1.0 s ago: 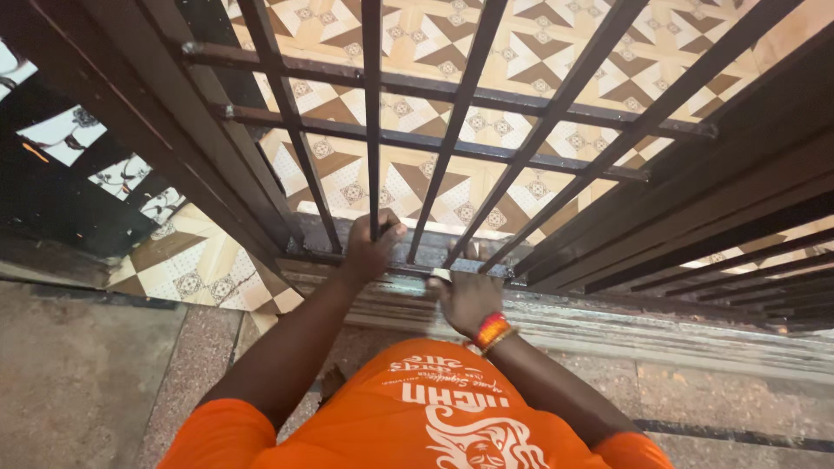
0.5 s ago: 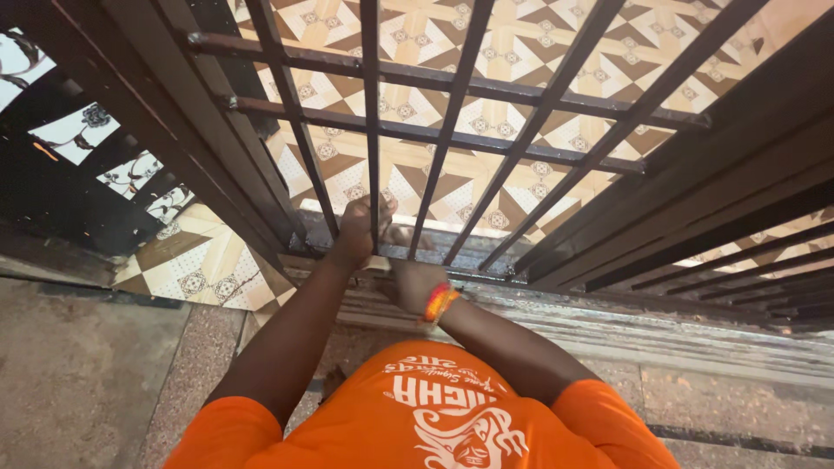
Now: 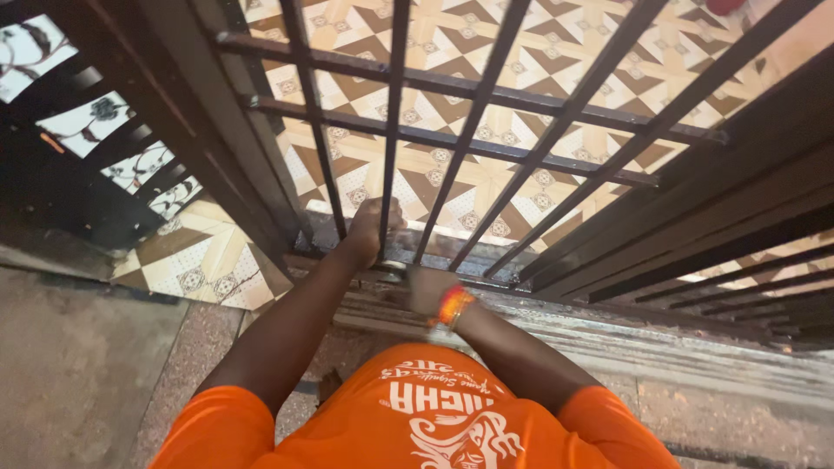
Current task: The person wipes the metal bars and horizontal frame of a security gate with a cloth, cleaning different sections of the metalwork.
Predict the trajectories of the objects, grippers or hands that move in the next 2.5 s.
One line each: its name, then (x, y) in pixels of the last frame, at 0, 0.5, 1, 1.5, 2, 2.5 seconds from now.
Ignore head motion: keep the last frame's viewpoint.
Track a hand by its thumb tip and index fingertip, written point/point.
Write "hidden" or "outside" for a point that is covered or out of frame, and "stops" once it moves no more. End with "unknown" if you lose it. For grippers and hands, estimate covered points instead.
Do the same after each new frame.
small cream cleaning cloth: (392, 267) (396, 266) (400, 265) (503, 282) (478, 229) (465, 226)
left hand: (402, 219)/(392, 221) (426, 218)/(416, 224) (436, 199)/(440, 225) (393, 247)/(382, 227) (472, 239)/(477, 223) (438, 203)/(431, 208)
right hand: (382, 296)/(399, 279) (426, 287)/(444, 249) (402, 280)/(409, 271) (499, 295)/(493, 275) (500, 237)/(508, 212) (503, 227)/(510, 218)

